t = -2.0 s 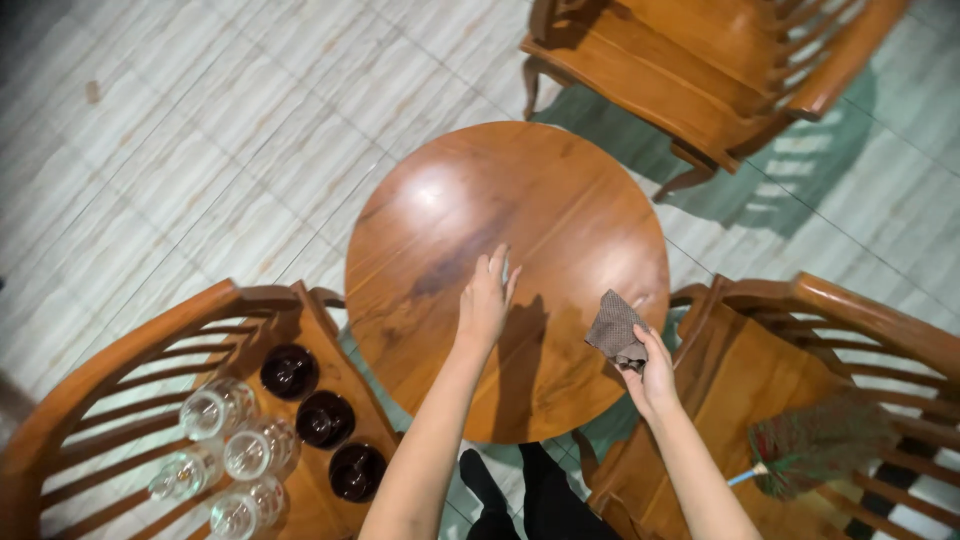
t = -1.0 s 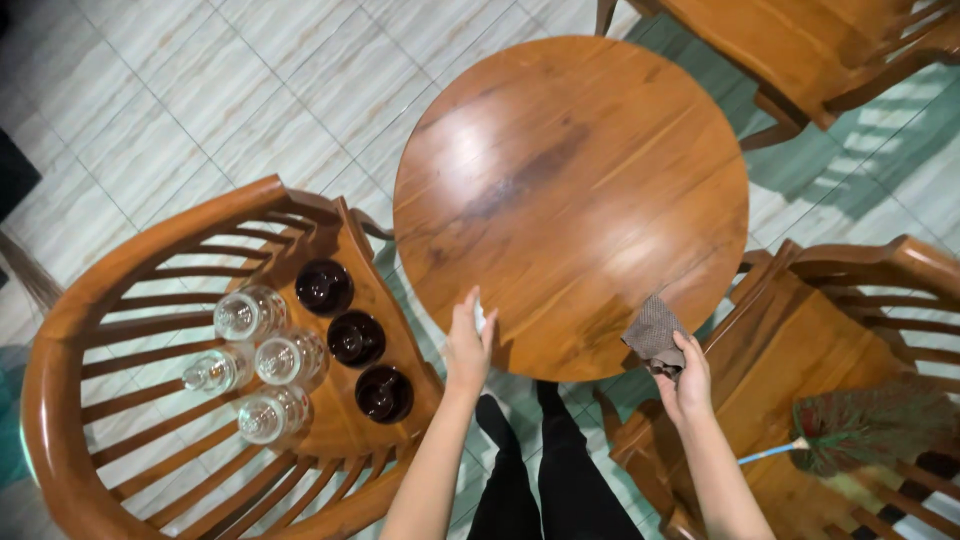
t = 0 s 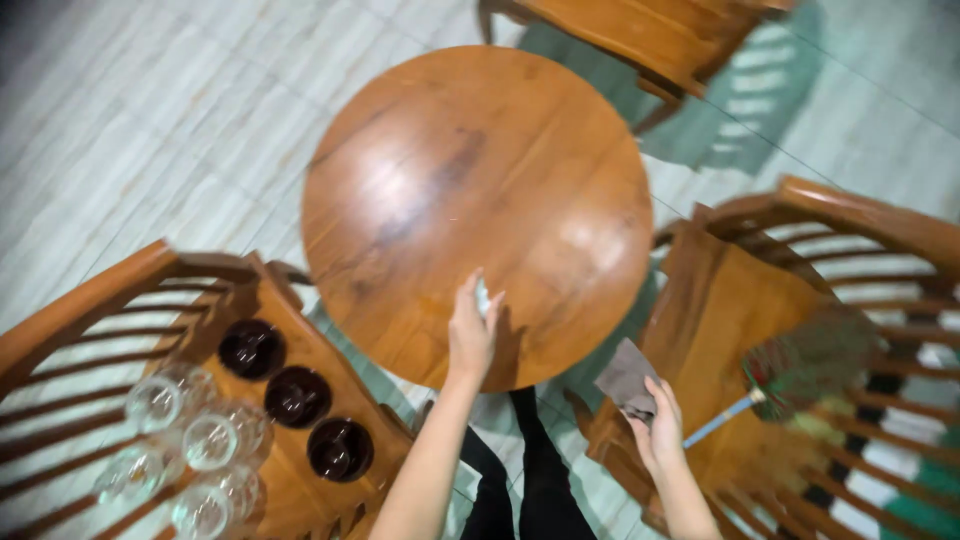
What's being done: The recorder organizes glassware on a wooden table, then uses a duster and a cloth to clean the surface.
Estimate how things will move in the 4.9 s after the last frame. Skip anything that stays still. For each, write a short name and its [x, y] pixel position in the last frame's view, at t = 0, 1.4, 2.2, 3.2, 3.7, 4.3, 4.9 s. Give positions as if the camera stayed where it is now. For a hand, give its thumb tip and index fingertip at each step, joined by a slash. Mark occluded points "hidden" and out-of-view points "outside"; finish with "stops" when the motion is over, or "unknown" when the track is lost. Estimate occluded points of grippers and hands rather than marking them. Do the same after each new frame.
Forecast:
small white spray bottle: [482, 297] [475, 222] [338, 310] [278, 441] [266, 453] stops
gray-brown cleaning cloth: [627, 378] [581, 354] [561, 348] [425, 361] [389, 375] [456, 323] [565, 323]
left hand: [499, 296]/[476, 269] [492, 221]/[473, 194] [345, 306]/[324, 296] [271, 439]/[248, 450] [267, 439]/[230, 459] [421, 309]/[432, 310] [524, 303]/[531, 307]
right hand: [652, 383]/[645, 374] [602, 353]/[596, 352] [582, 346]/[577, 345] [434, 349]/[428, 346] [399, 362]/[395, 360] [474, 322]/[469, 318] [612, 322]/[598, 308]

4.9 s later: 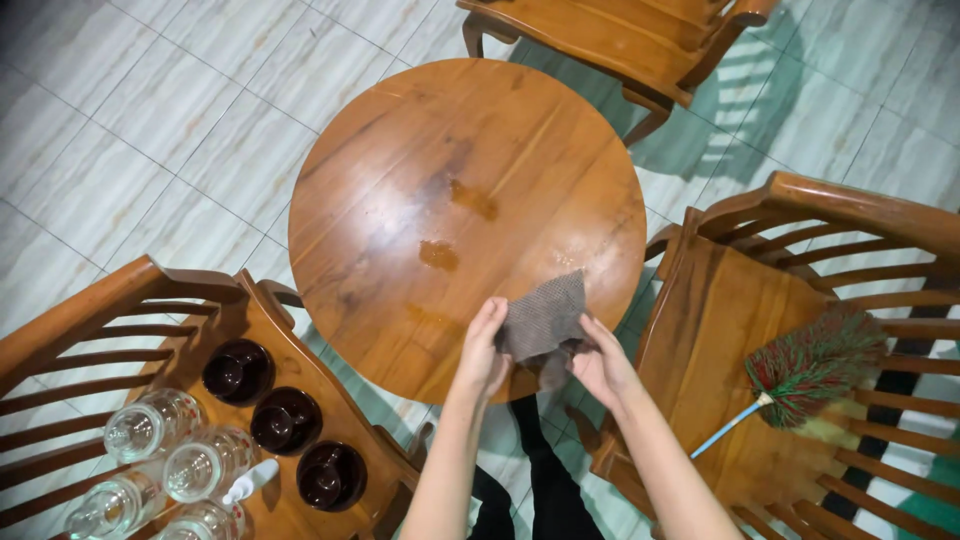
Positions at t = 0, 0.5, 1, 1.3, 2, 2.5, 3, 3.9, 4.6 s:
gray-brown cleaning cloth: [543, 322] [537, 313] [520, 341] [524, 299] [514, 298] [488, 293] [470, 292] [395, 318] [474, 345]
left hand: [501, 304]/[508, 308] [498, 328]/[478, 294] [466, 312]/[468, 310] [475, 281]/[471, 281] [481, 329]/[464, 326] [436, 345]/[436, 339] [379, 381]/[354, 367] [396, 377]/[363, 348] [395, 379]/[358, 350]
right hand: [590, 320]/[576, 307] [553, 310]/[547, 302] [561, 298]/[556, 288] [562, 270]/[564, 260] [555, 305]/[571, 303] [481, 329]/[487, 311] [483, 284]/[486, 274] [393, 352]/[376, 316] [478, 365]/[462, 336]

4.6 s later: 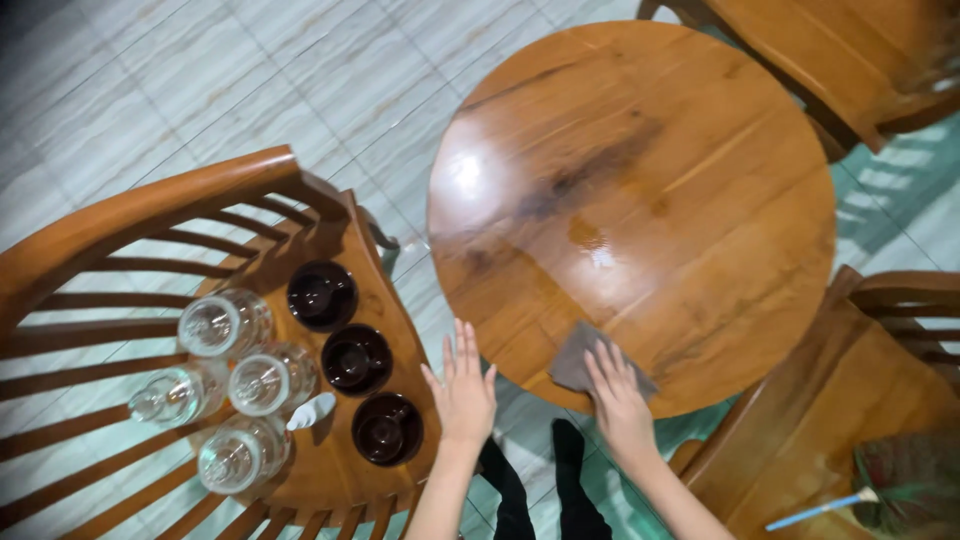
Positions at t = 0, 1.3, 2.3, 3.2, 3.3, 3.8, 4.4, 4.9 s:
gray-brown cleaning cloth: [597, 364] [511, 287] [485, 290] [616, 378] [637, 403] [733, 368] [776, 319] [737, 345]
left hand: [493, 368]/[465, 325] [496, 395]/[470, 325] [479, 376]/[452, 322] [553, 369]/[538, 326] [568, 372]/[554, 327] [593, 370]/[573, 329] [590, 368]/[575, 328] [578, 366]/[567, 331]
right hand: [593, 387]/[589, 352] [490, 326]/[488, 279] [472, 314]/[463, 277] [588, 393]/[606, 350] [611, 420]/[630, 377] [707, 374]/[743, 342] [754, 327]/[791, 299] [718, 369]/[713, 331]

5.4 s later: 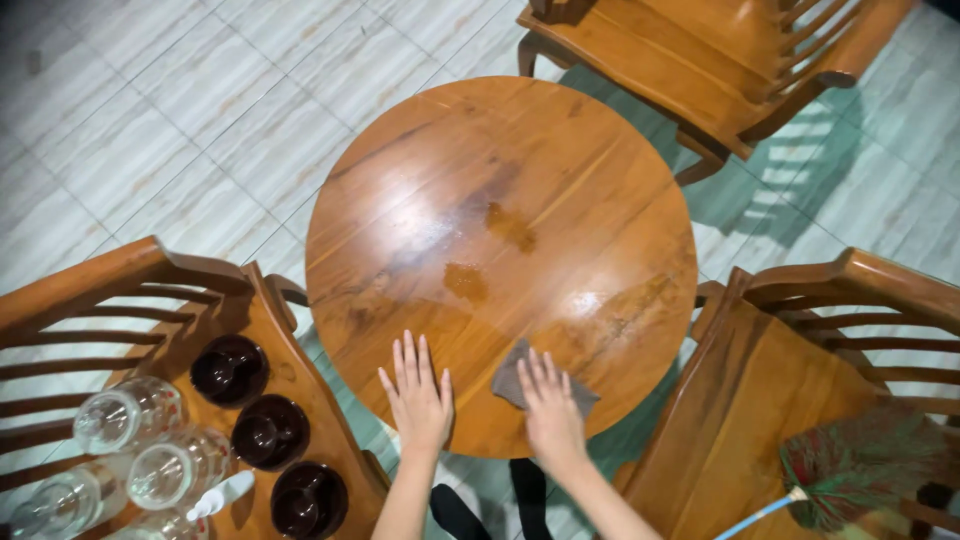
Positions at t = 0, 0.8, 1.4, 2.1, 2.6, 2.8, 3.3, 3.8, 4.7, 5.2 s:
gray-brown cleaning cloth: [540, 381] [534, 338] [517, 339] [531, 269] [485, 263] [507, 234] [595, 236] [546, 310] [658, 293] [633, 307]
left hand: [446, 372]/[419, 337] [449, 367]/[418, 334] [449, 367]/[420, 334] [449, 365]/[418, 334] [450, 364]/[420, 333] [449, 363]/[419, 332] [441, 364]/[410, 333] [436, 366]/[407, 333] [470, 351]/[445, 317] [516, 312]/[499, 273]
right hand: [536, 407]/[528, 356] [535, 357]/[518, 318] [514, 354]/[502, 316] [523, 281]/[517, 245] [499, 276]/[467, 248] [507, 244]/[490, 203] [580, 242]/[576, 208] [553, 329]/[528, 297] [660, 321]/[667, 282] [638, 333]/[628, 288]

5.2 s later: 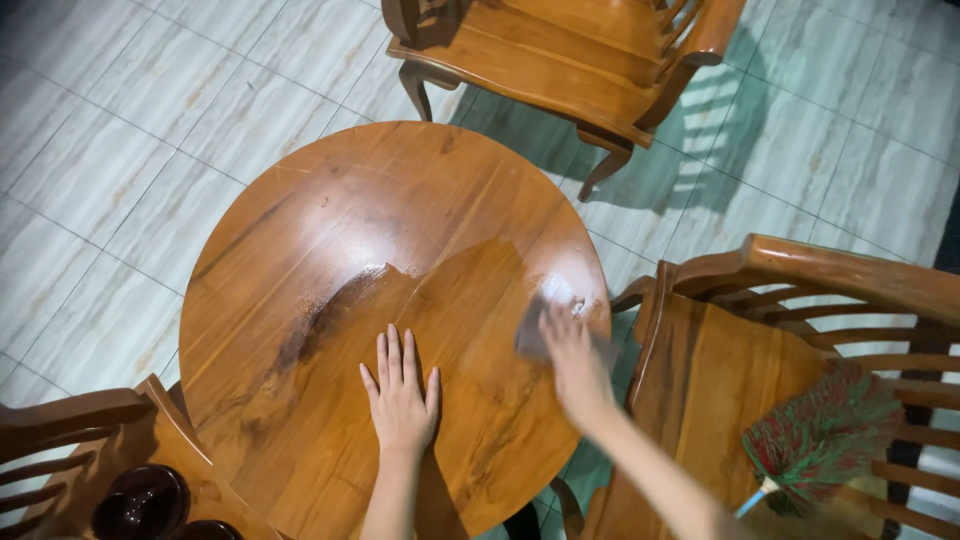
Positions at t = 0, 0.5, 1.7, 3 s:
gray-brown cleaning cloth: [558, 333] [494, 321] [451, 240] [459, 221]
left hand: [434, 369]/[405, 331] [436, 363]/[407, 326] [443, 360]/[412, 325] [450, 357]/[418, 323]
right hand: [570, 358]/[548, 315] [496, 343]/[465, 310] [448, 252]/[423, 220] [455, 237]/[441, 206]

